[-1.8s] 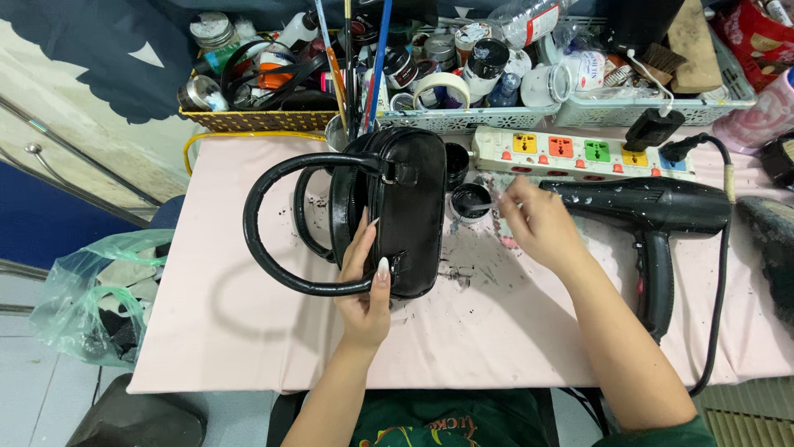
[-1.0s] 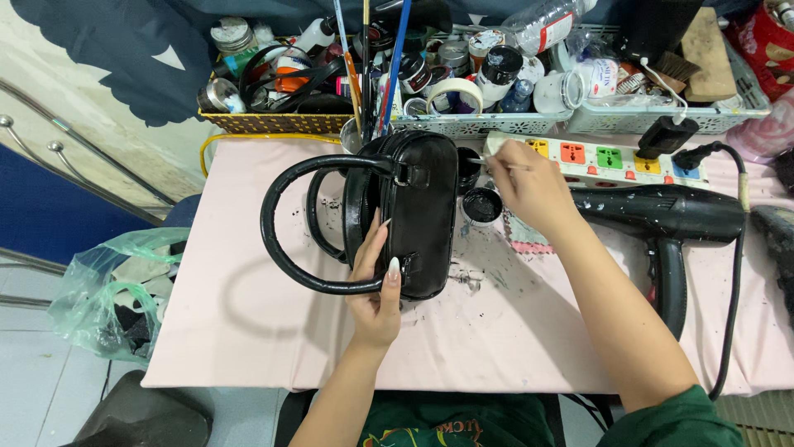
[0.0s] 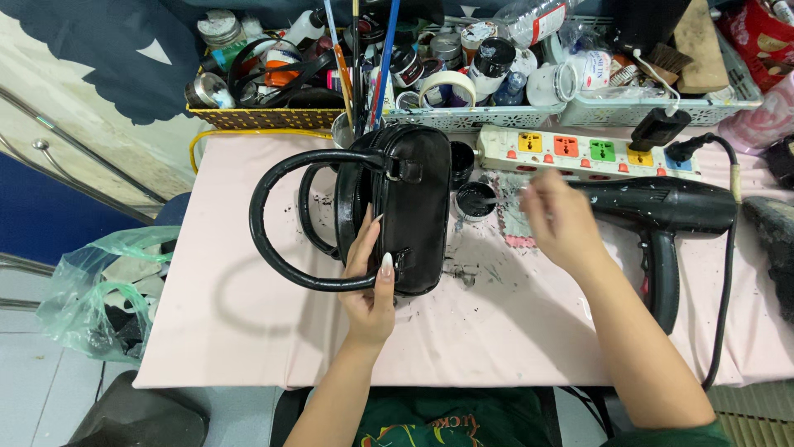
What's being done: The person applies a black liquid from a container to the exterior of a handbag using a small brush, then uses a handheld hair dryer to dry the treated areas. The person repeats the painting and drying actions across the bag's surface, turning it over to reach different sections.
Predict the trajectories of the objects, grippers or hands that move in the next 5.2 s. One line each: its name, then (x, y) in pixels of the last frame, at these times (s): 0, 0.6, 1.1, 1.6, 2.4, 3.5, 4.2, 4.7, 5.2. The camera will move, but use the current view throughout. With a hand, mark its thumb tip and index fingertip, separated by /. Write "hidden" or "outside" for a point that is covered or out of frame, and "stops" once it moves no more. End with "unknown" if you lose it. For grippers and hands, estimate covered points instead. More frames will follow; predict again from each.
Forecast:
black leather handbag: (403, 211) (404, 210) (403, 211) (403, 210) (396, 210) (396, 208) (383, 206) (378, 205) (371, 203)
small clear-handled paintbrush: (521, 196) (514, 264) (511, 248) (517, 255) (508, 245) (503, 243) (496, 300) (501, 259) (514, 280)
left hand: (387, 264)/(376, 223) (387, 262)/(377, 223) (387, 261)/(379, 224) (385, 262)/(377, 223) (366, 259)/(359, 224) (370, 258)/(362, 223) (338, 252)/(333, 222) (325, 249)/(325, 221) (314, 245)/(316, 219)
right hand: (525, 192)/(531, 194) (502, 256)/(517, 260) (504, 246)/(516, 249) (505, 249)/(519, 251) (503, 234)/(513, 241) (498, 228)/(506, 241) (488, 292)/(503, 302) (499, 255)/(509, 263) (510, 273)/(515, 282)

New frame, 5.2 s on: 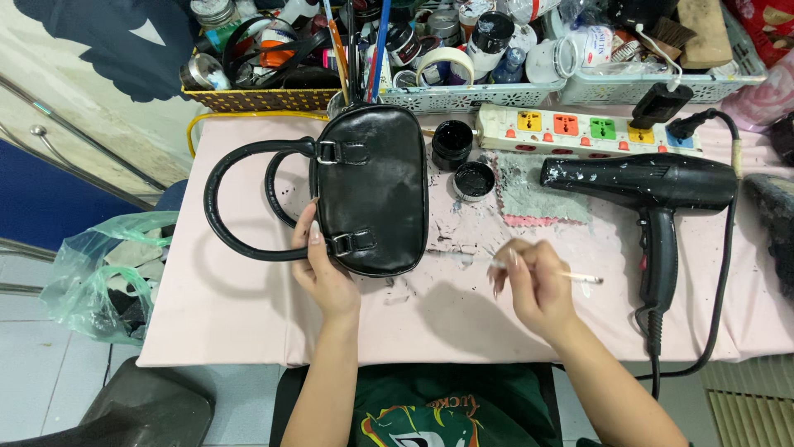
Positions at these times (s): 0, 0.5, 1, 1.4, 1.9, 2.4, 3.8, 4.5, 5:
small clear-handled paintbrush: (515, 264) (485, 318) (486, 301) (500, 287) (504, 284) (504, 279) (469, 324) (485, 281) (462, 278)
right hand: (511, 258)/(515, 267) (481, 305)/(499, 318) (485, 285)/(498, 302) (504, 280)/(506, 288) (505, 275)/(510, 283) (498, 270)/(503, 280) (461, 309)/(477, 323) (469, 274)/(481, 270) (445, 281)/(457, 273)

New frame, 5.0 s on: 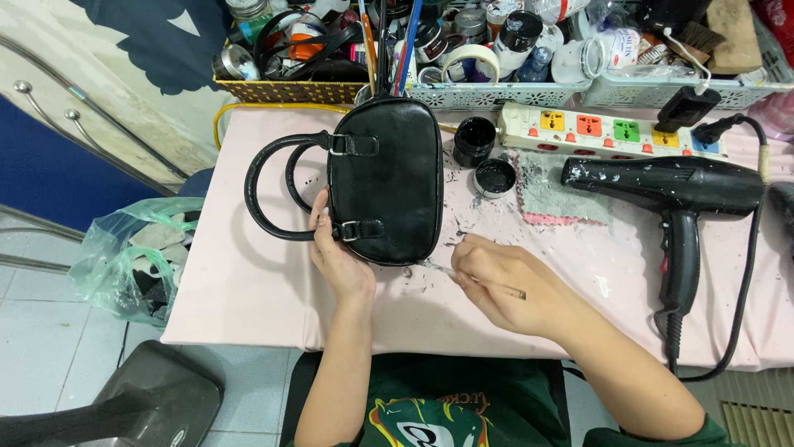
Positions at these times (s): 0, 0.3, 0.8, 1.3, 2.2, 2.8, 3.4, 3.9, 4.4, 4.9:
small clear-handled paintbrush: (473, 278) (495, 258) (524, 252) (499, 257) (501, 240) (516, 280) (511, 194) stops
black hair dryer: (680, 185) (680, 185) (680, 185) (680, 185) (680, 185) (680, 185) (680, 185) (679, 194) (606, 203) (592, 221)
left hand: (321, 218)/(328, 189) (321, 217)/(329, 188) (321, 217)/(327, 190) (322, 218)/(330, 191) (326, 219)/(333, 192) (324, 224)/(331, 196) (325, 232)/(331, 201) (339, 228)/(343, 197) (336, 220)/(338, 191) (343, 218)/(343, 190)
right hand: (456, 280)/(468, 272) (482, 253)/(497, 253) (507, 242)/(512, 249) (485, 248)/(493, 256) (485, 238)/(506, 240) (505, 270)/(522, 275) (550, 248)/(548, 235) (650, 239)/(675, 233) (605, 266)/(626, 234) (597, 278)/(618, 261)

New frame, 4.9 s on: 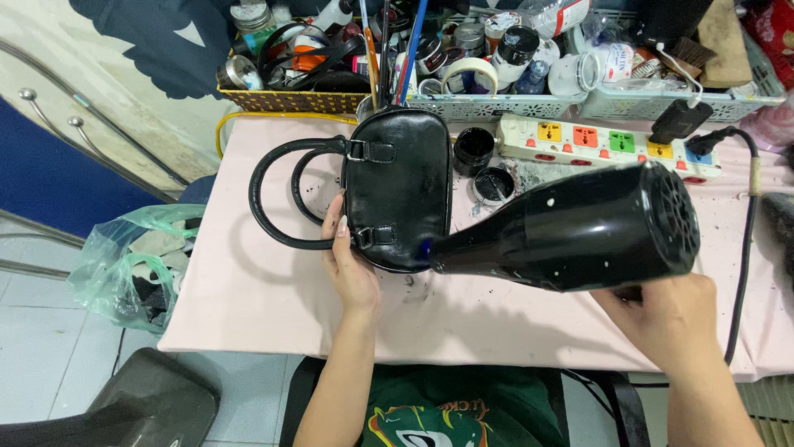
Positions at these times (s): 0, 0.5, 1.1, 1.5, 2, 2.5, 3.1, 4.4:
black hair dryer: (589, 230) (643, 228) (652, 247) (614, 251) (602, 254) (611, 241) (617, 251) (642, 236)
right hand: (595, 286)/(616, 269) (618, 273)/(645, 250) (634, 282)/(656, 256) (616, 283)/(636, 260) (613, 284)/(626, 265) (614, 274)/(635, 250) (616, 281)/(644, 255) (620, 259)/(656, 233)

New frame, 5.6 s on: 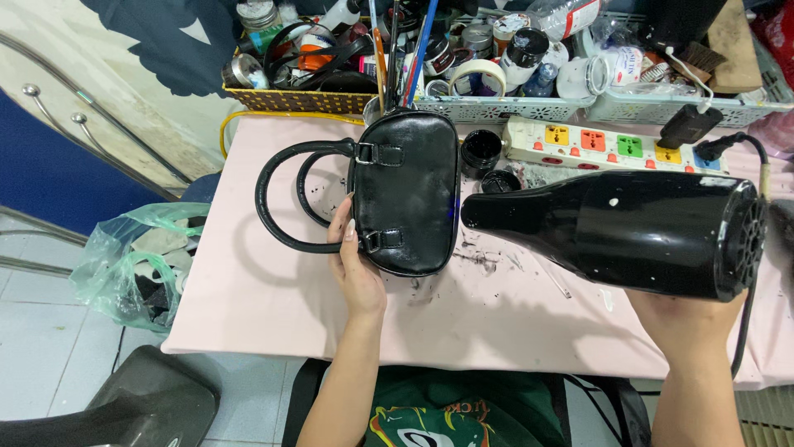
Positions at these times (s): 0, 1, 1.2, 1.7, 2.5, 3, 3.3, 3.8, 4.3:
black hair dryer: (639, 232) (633, 233) (626, 239) (592, 253) (617, 243) (616, 228) (629, 225) (596, 233) (604, 228)
right hand: (619, 259)/(653, 239) (610, 263)/(639, 246) (613, 261)/(643, 242) (589, 285)/(609, 258) (607, 276)/(635, 250) (606, 267)/(630, 246) (613, 254)/(641, 232) (595, 276)/(617, 251) (602, 268)/(625, 246)

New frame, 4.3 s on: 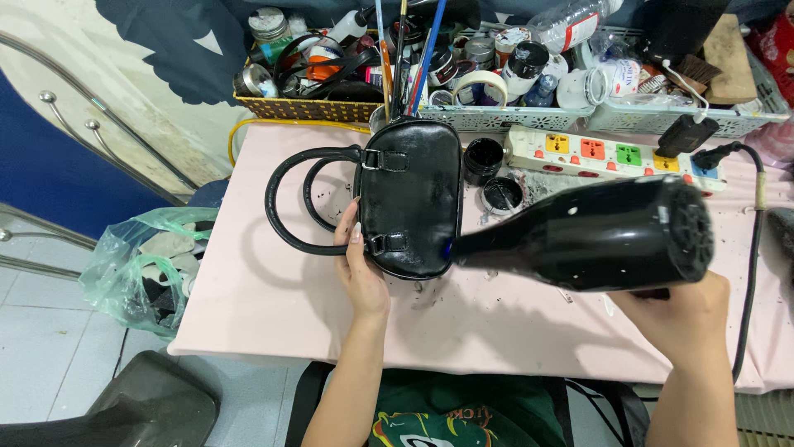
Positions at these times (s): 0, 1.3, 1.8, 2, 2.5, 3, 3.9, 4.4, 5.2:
black leather handbag: (411, 200) (390, 204) (379, 205) (379, 207) (387, 203) (411, 207) (400, 234) (409, 245) (415, 247)
small clear-handled paintbrush: (510, 206) (510, 206) (510, 206) (510, 206) (519, 251) (549, 208) (553, 212) (568, 216) (529, 253)
black hair dryer: (605, 236) (614, 229) (657, 181) (643, 198) (659, 202) stops
left hand: (356, 230)/(357, 204) (345, 235)/(336, 209) (348, 236)/(312, 208) (360, 238)/(319, 209) (360, 242)/(332, 212) (374, 208)/(361, 169) (367, 219)/(360, 183) (379, 241)/(379, 197) (386, 248)/(384, 204)
right hand: (604, 277)/(627, 255) (596, 268)/(621, 244) (628, 239)/(660, 229) (620, 243)/(664, 235) (520, 269)/(528, 258) (558, 229)/(544, 215) (549, 218)/(552, 219) (560, 218)/(565, 219) (539, 258)/(542, 265)

